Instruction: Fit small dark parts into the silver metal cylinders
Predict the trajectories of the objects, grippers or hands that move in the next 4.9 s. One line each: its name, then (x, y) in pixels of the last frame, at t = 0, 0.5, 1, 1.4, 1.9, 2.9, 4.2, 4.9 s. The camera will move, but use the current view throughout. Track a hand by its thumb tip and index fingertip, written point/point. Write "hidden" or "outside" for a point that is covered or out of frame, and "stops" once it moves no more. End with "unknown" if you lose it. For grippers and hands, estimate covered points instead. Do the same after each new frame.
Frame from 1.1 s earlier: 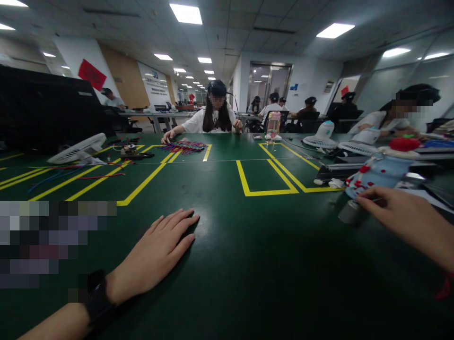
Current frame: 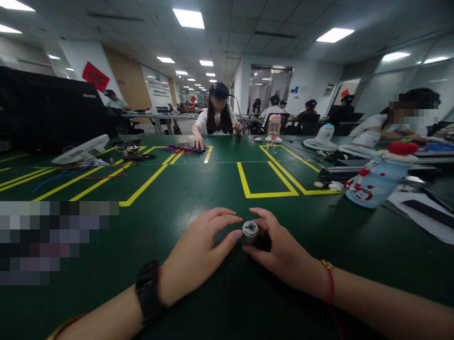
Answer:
silver metal cylinder: (249, 234) (252, 234) (343, 212) (346, 215) (346, 215) (346, 215) (252, 234) (341, 210)
small dark ring-shaped part: (251, 226) (241, 248) (239, 245) (239, 245) (350, 203) (350, 205) (239, 223) (238, 244)
left hand: (237, 231)/(244, 223) (240, 246)/(248, 240) (195, 230)/(200, 210) (198, 231)/(203, 213) (200, 234)/(205, 216) (199, 236)/(204, 218) (240, 226)/(244, 226) (200, 226)/(206, 220)
right hand: (251, 251)/(251, 210) (255, 249)/(249, 227) (332, 218)/(337, 201) (254, 249)/(245, 231) (353, 203)/(351, 202) (353, 205)/(358, 206) (253, 249)/(248, 230) (332, 215)/(341, 198)

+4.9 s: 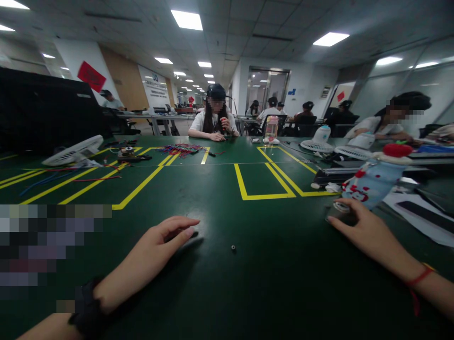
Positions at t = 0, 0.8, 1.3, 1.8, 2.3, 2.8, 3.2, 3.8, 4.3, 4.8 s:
silver metal cylinder: (338, 212) (335, 214) (335, 214) (322, 210) (244, 241) (248, 241) (248, 241) (335, 208) stops
small dark ring-shaped part: (233, 248) (345, 204) (343, 203) (327, 201) (246, 233) (250, 232) (238, 253) (236, 252) (236, 252) (329, 195)
left hand: (194, 231)/(201, 223) (199, 239)/(205, 229) (199, 239)/(205, 229) (201, 241)/(206, 232) (214, 238)/(221, 229) (246, 231)/(251, 230) (235, 252)/(242, 250) (187, 228)/(193, 222) (192, 229)/(198, 227) (193, 233)/(198, 229)
right hand: (328, 217)/(337, 200) (347, 202)/(350, 202) (346, 203)/(348, 204) (324, 215)/(320, 200) (246, 259)/(243, 219) (248, 258)/(241, 231) (250, 258)/(240, 226) (331, 212)/(335, 198) (295, 227)/(292, 205) (330, 202)/(326, 198)

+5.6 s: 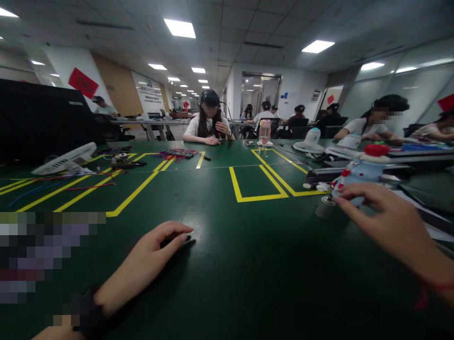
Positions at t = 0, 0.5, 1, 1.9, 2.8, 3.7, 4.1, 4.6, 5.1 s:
silver metal cylinder: (325, 207) (325, 207) (325, 207) (239, 245) (323, 211) (322, 210) (322, 210) (248, 237) (240, 240)
small dark ring-shaped part: (333, 198) (333, 201) (302, 213) (239, 238) (229, 251) (329, 195) (325, 200) (293, 211) (242, 230)
left hand: (188, 235)/(193, 231) (188, 236)/(191, 231) (189, 236)/(193, 233) (231, 238)/(238, 232) (186, 238)/(192, 229) (192, 241)/(197, 244) (191, 242)/(195, 247) (194, 243)/(198, 248) (237, 227)/(242, 228)

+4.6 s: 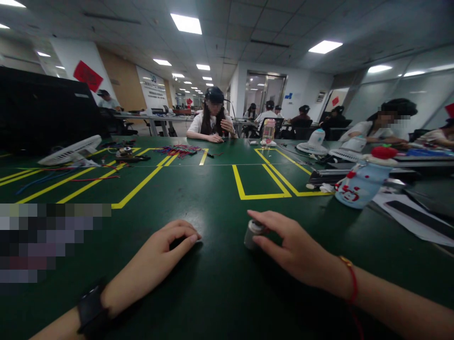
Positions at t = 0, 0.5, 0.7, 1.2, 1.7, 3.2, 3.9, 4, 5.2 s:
silver metal cylinder: (253, 234) (244, 237) (245, 235) (277, 215) hidden (279, 218) (245, 237) (246, 238) (330, 216)
small dark ring-shaped part: (298, 211) (247, 227) (235, 223) (232, 246) (232, 246) hidden (236, 220) (232, 232) (234, 246)
left hand: (199, 238)/(202, 243) (243, 224)/(248, 225) (235, 224)/(237, 228) (214, 231)/(218, 224) (196, 230)/(201, 230) (199, 239)/(205, 240) (236, 222)/(239, 228) (231, 232)/(234, 236) (194, 239)/(199, 237)
right hand: (262, 236)/(251, 211) (243, 251)/(239, 222) (246, 249)/(241, 224) (279, 221)/(276, 200) (293, 222)/(298, 197) (286, 220)/(278, 202) (248, 251)/(242, 226) (250, 251)/(244, 228) (256, 254)/(246, 235)

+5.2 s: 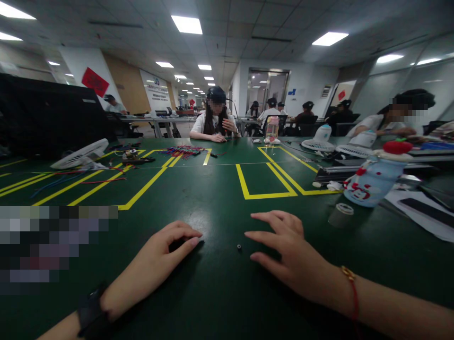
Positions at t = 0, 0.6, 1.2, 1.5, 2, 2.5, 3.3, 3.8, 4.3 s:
silver metal cylinder: (340, 215) (340, 215) (338, 215) (297, 215) (248, 236) (249, 238) (327, 210) (343, 213) (343, 213)
small dark ring-shaped part: (239, 246) (346, 203) (311, 212) (290, 218) (250, 228) (240, 245) (238, 247) (238, 247) (336, 196)
left hand: (200, 239)/(205, 237) (200, 241)/(206, 240) (200, 241)/(206, 240) (201, 241)/(205, 241) (228, 231)/(233, 226) (237, 243)/(243, 241) (190, 228)/(196, 224) (193, 232)/(198, 232) (197, 234)/(202, 234)
right hand: (262, 254)/(251, 235) (348, 202)/(351, 201) (346, 209)/(339, 198) (305, 216)/(296, 200) (250, 249)/(246, 211) (252, 251)/(245, 225) (321, 215)/(325, 199) (285, 239)/(279, 215) (333, 204)/(334, 200)

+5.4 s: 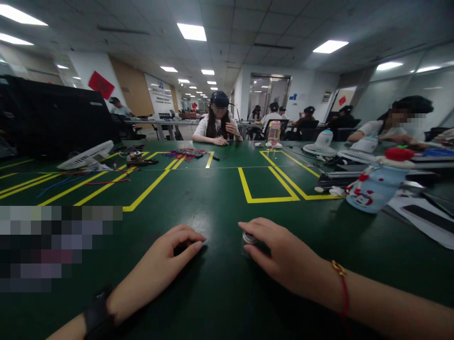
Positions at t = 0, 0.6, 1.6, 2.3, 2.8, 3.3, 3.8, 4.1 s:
silver metal cylinder: (249, 243) (251, 241) (361, 228) (361, 228) (361, 228) (361, 228) (266, 244) (250, 241)
small dark ring-shaped part: hidden (241, 236) (240, 253) (324, 207) (366, 215) (324, 223) (268, 234) (252, 232)
left hand: (203, 243)/(209, 241) (240, 237)/(244, 236) (198, 238)/(202, 236) (198, 240)/(204, 240) (201, 239)/(206, 241) (200, 240)/(204, 242) (201, 243)/(205, 242) (204, 240)/(207, 241)
right hand: (249, 248)/(237, 223) (253, 255)/(247, 230) (350, 231)/(360, 207) (329, 214)/(328, 209) (370, 215)/(372, 217) (366, 210)/(359, 214) (277, 250)/(263, 223) (254, 248)/(244, 224)

